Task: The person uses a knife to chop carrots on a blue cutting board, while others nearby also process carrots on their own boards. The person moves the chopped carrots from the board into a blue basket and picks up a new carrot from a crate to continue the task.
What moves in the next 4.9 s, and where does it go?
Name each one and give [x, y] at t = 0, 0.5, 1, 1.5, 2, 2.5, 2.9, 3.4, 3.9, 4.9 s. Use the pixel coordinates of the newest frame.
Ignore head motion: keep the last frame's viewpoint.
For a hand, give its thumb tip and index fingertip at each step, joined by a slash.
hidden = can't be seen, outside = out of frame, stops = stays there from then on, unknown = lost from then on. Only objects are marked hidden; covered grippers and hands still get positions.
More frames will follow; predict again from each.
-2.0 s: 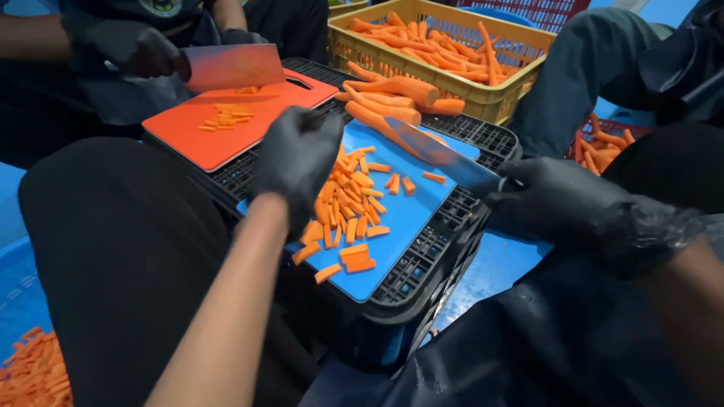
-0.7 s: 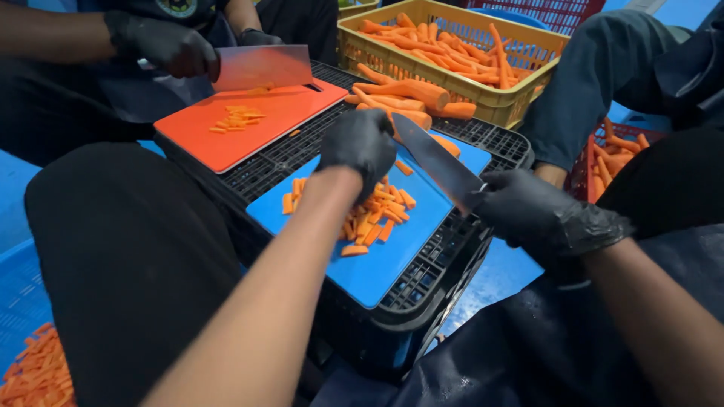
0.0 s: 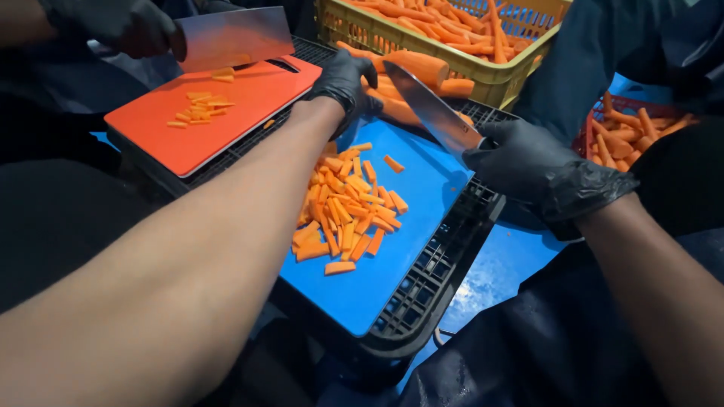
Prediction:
chef's knife with black handle: [443, 119] [418, 106] [371, 110] [376, 117] [375, 125] [336, 155] [336, 155] [336, 155] [390, 145] [441, 76]
blue cutting board: [368, 215] [368, 215] [355, 220] [336, 229] [291, 254] [35, 337] outside [287, 215] [304, 220] [399, 228]
pile of chopped carrot sticks: [345, 206] [345, 206] [330, 207] [274, 231] [202, 271] outside outside stops
long peeled carrot: [405, 112] [410, 112] [410, 112] [410, 112] [410, 112] [410, 112] [410, 112] [410, 112] [410, 112] [422, 119]
left hand: [377, 110]/[370, 84] [292, 121]/[264, 106] [262, 239]/[258, 257] [191, 263]/[221, 264] [116, 311]/[155, 294] outside [20, 379]/[5, 378] [175, 259]/[180, 251] [163, 260]/[173, 255] [261, 256]/[257, 237]
right hand: [468, 162]/[476, 148] [439, 163]/[453, 159] [391, 156]/[407, 154] [398, 164]/[412, 152] [398, 144]/[413, 136] [142, 246]/[146, 248] [89, 224]/[122, 237] [396, 171]/[411, 170] [450, 164]/[467, 155] [468, 137]/[475, 113]

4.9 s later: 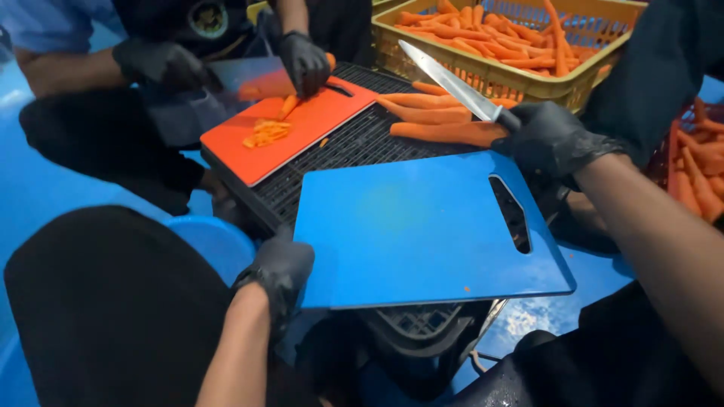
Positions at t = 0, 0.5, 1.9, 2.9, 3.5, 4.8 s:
chef's knife with black handle: [464, 93] [470, 47] [433, 151] [411, 163] [397, 151] [368, 177]
blue cutting board: [424, 232] [411, 211] [403, 200] stops
long peeled carrot: [452, 133] [407, 141] [373, 207] [366, 206] [362, 196] [376, 198]
left hand: [299, 250]/[297, 234] [321, 237]/[259, 212] [425, 168]/[394, 183] [413, 174]/[382, 180] [379, 167]/[352, 173] [384, 192]/[351, 196]
right hand: [493, 149]/[502, 127] [456, 156]/[451, 127] [459, 203]/[479, 214] [440, 205]/[462, 229] [429, 192]/[449, 202] [400, 222]/[419, 228]

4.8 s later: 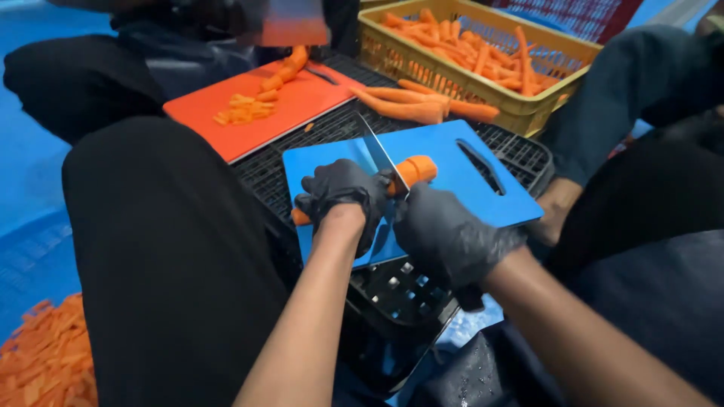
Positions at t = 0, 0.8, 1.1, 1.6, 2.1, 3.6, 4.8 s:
chef's knife with black handle: [385, 162] [365, 164] [367, 164] [363, 168] [369, 170] [361, 163] [330, 169]
long peeled carrot: [371, 190] [366, 187] [370, 187] [366, 183] [371, 185] [378, 186] [377, 174]
left hand: [386, 182]/[352, 184] [360, 181]/[322, 182] [362, 180]/[325, 181] [358, 183]/[323, 180] [359, 200]/[330, 186] [344, 209]/[311, 171] [343, 206]/[309, 182]
right hand: [402, 210]/[417, 218] [382, 205]/[406, 215] [393, 224]/[409, 226] [384, 219]/[412, 234] [387, 211]/[403, 221] [382, 198]/[401, 217] [352, 193]/[376, 209]

